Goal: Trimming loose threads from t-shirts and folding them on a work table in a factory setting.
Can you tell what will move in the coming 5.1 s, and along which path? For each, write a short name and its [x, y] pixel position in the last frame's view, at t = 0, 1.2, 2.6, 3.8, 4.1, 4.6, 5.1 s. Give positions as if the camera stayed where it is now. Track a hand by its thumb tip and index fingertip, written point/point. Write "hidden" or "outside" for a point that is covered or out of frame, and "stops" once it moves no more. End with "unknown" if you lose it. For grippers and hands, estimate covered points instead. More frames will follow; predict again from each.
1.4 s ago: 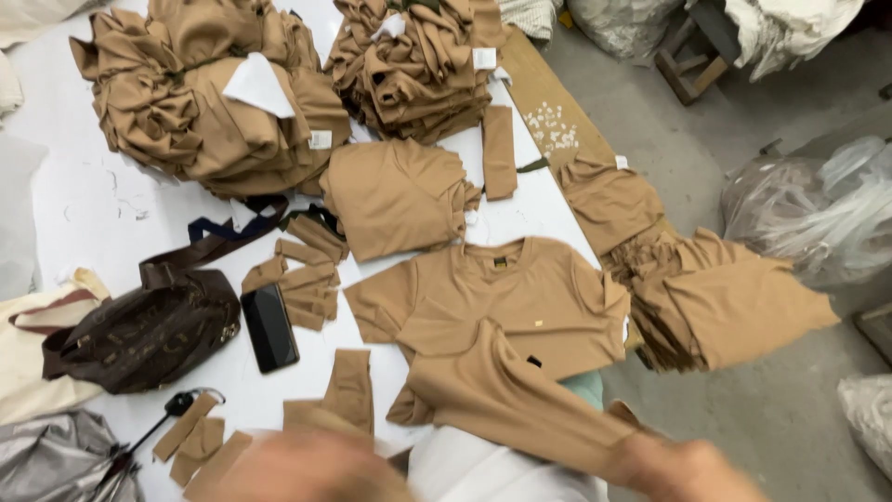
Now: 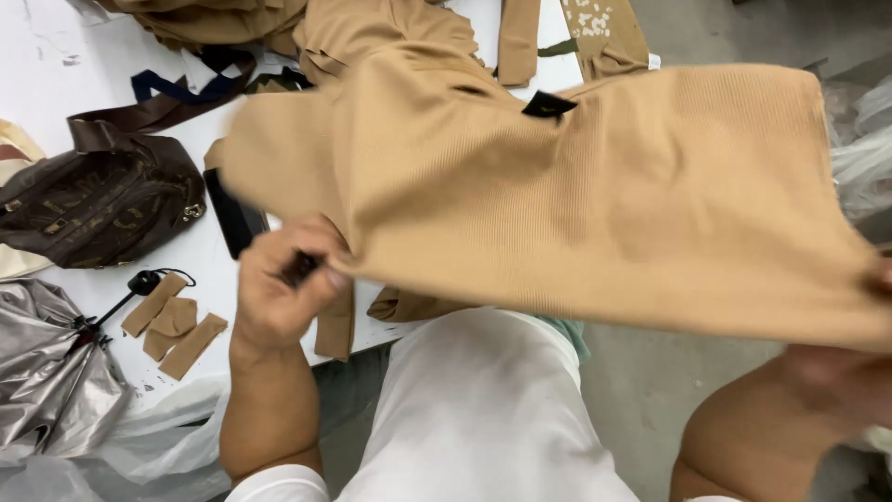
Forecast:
tan t-shirt: [557, 209] [498, 228] [513, 256] [510, 288] [505, 286] [505, 278] [511, 292]
blue-handled thread snips: [300, 265] [325, 252] [429, 273] [448, 272] [475, 283] [522, 301] [497, 285]
left hand: [359, 266]/[352, 254] [335, 244]/[327, 248] [454, 287]/[450, 281] [472, 278]/[466, 276] [447, 237]/[452, 220] [539, 302]/[540, 263] [524, 286]/[517, 280]

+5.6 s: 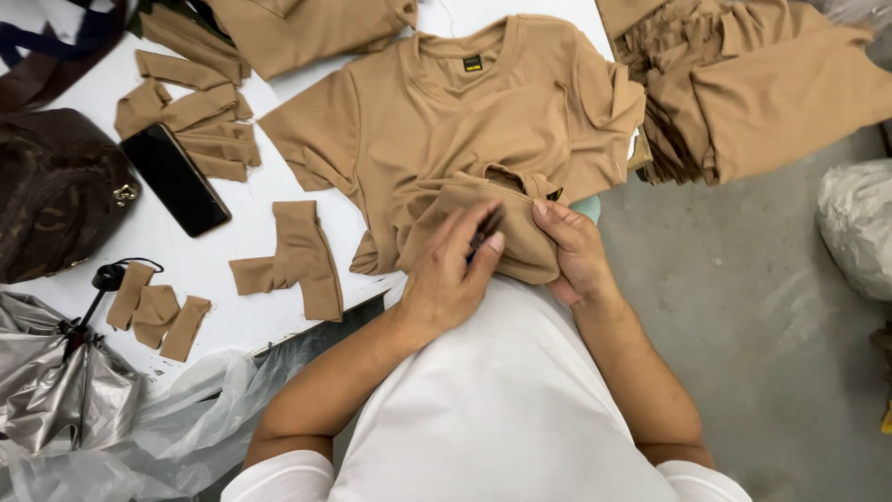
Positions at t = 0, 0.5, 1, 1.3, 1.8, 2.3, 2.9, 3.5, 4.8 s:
blue-handled thread snips: [485, 231] [502, 240] [501, 243] [498, 243] [495, 243] [495, 248] [500, 241] stops
left hand: [501, 232]/[494, 194] [507, 254]/[503, 212] stops
right hand: [535, 206]/[519, 202] [521, 233]/[508, 209] [519, 239]/[508, 216] [522, 234]/[510, 211] [525, 230]/[511, 205] [526, 227]/[513, 203] [526, 227]/[512, 203] [525, 232]/[509, 209] [523, 230]/[508, 217]

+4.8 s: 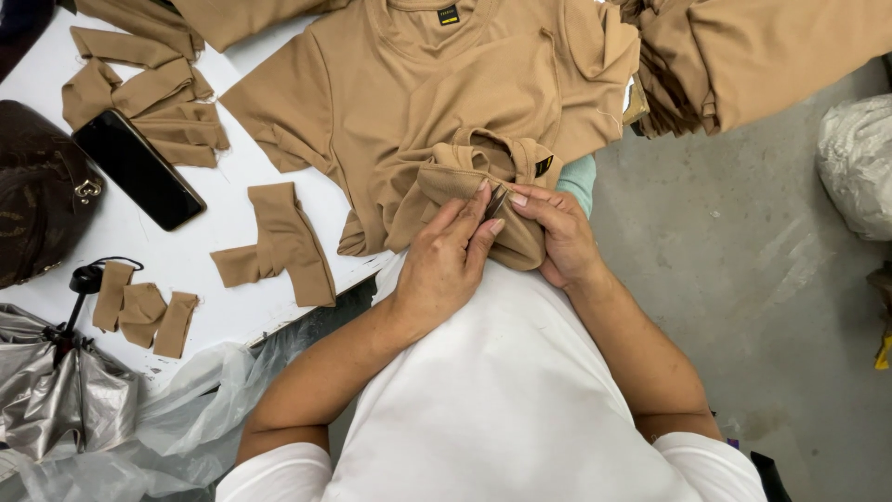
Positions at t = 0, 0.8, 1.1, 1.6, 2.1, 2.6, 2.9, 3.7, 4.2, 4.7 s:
tan t-shirt: [471, 194] [473, 193] [472, 191] [472, 190] [474, 190] [473, 191] [473, 190] [487, 198] [486, 192] [489, 189]
blue-handled thread snips: [491, 209] [491, 216] [491, 213] [493, 209] [495, 209] [494, 209] [494, 208] [440, 182] [452, 194] [483, 236]
left hand: [496, 222]/[490, 181] [496, 233]/[490, 190] [497, 228]/[491, 184] [499, 226]/[492, 184] [499, 226]/[494, 184] [498, 227]/[493, 185] [498, 223]/[494, 183] [469, 196]/[447, 140] [476, 199]/[466, 156] [501, 234]/[493, 188]
right hand: [514, 198]/[496, 184] [523, 194]/[506, 178] [522, 194]/[505, 177] [521, 194]/[503, 177] [522, 193]/[504, 176] [523, 197]/[507, 180] [521, 197]/[505, 181] [519, 203]/[502, 188] [495, 214]/[496, 202] [516, 193]/[497, 185]

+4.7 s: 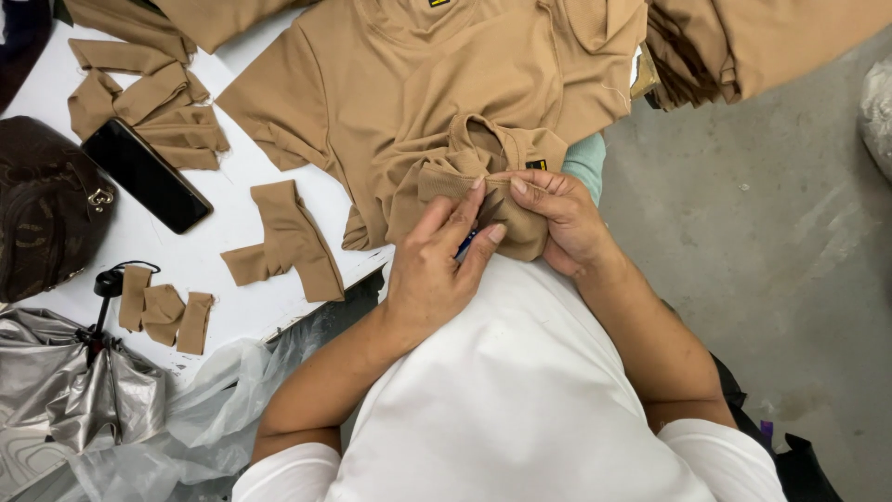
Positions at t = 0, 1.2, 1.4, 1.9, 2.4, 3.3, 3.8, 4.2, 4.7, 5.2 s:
tan t-shirt: [481, 181] [480, 181] [480, 180] [477, 179] [480, 179] [470, 172] [476, 181] [480, 174] [478, 159] [455, 163]
blue-handled thread snips: [474, 231] [476, 223] [476, 223] [472, 219] [475, 221] [443, 205] [425, 196] [450, 179] [433, 168] [410, 186]
left hand: [493, 228]/[483, 181] [491, 222]/[483, 178] [490, 221]/[481, 178] [489, 215]/[480, 175] [493, 216]/[480, 171] [416, 216]/[413, 163] [465, 180]/[463, 160] [460, 177]/[459, 167] [448, 167]/[443, 159] [434, 171]/[439, 186]
right hand: [511, 183]/[492, 175] [516, 186]/[495, 173] [515, 184]/[494, 173] [514, 185]/[493, 173] [508, 191]/[490, 181] [502, 187]/[503, 172] [490, 194]/[485, 179] [486, 191]/[481, 179] [458, 199]/[450, 165] [457, 163]/[451, 143]

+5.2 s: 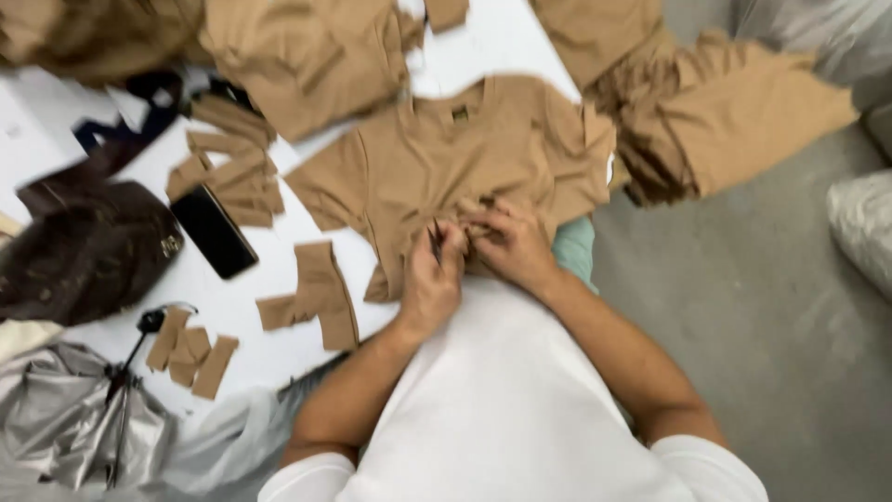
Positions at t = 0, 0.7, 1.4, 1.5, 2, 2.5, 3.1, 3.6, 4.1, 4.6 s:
tan t-shirt: [471, 230] [474, 266] [466, 247] [466, 247] [484, 244] [468, 244] [457, 245] [475, 249] [474, 237] [481, 246]
blue-handled thread snips: [436, 243] [417, 256] [451, 259] [457, 267] [433, 280] [424, 264] [422, 258] [421, 267] [458, 275] [449, 289]
left hand: [456, 231]/[458, 244] [427, 224]/[431, 244] [452, 259]/[444, 262] [468, 271]/[454, 274] [429, 288]/[433, 280] [434, 265]/[426, 267] [426, 264]/[422, 258] [428, 267]/[412, 272] [452, 280]/[449, 279] [439, 292]/[452, 278]
right hand: [472, 233]/[468, 218] [456, 262]/[455, 260] [493, 248]/[486, 244] [493, 260]/[487, 262] [496, 212]/[491, 203] [506, 229]/[501, 209] [497, 275]/[477, 275] [513, 235]/[511, 230] [528, 231]/[509, 215] [515, 245]/[525, 250]

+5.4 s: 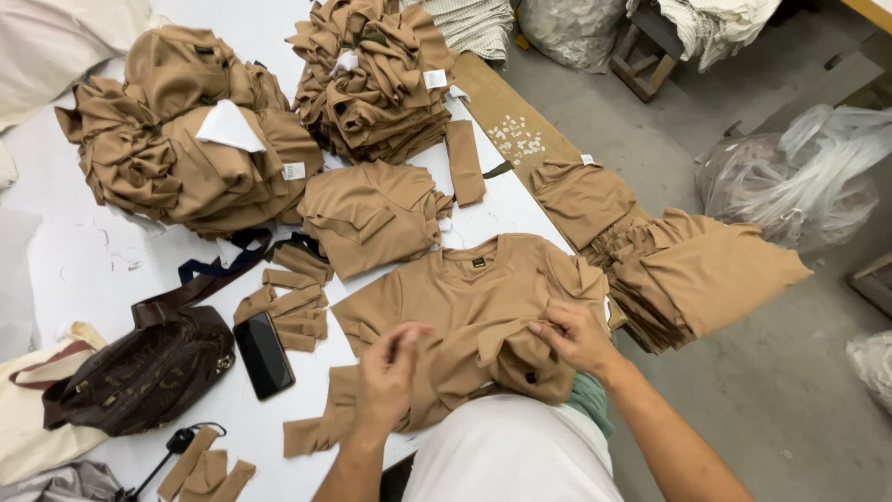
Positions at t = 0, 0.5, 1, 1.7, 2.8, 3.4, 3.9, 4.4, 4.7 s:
tan t-shirt: [495, 363] [479, 353] [467, 350] [485, 350] [479, 352] [486, 339] [486, 338] [483, 345] [491, 345]
blue-handled thread snips: [396, 372] [339, 352] [221, 402] [435, 348] [430, 340] [458, 359] hidden hidden hidden
left hand: [415, 329]/[432, 330] [358, 320]/[372, 319] [224, 364]/[245, 345] [462, 340]/[465, 329] [443, 325]/[448, 331] [485, 343]/[478, 326] [485, 343]/[482, 345] [469, 342]/[466, 348] [482, 350]/[481, 356]
right hand: [527, 325]/[549, 335] [497, 324]/[502, 326] [459, 349]/[452, 326] [502, 351]/[492, 344] [495, 342]/[494, 336] [489, 348]/[485, 342] [489, 350]/[487, 347] [491, 354]/[487, 354] [487, 355]/[481, 362]

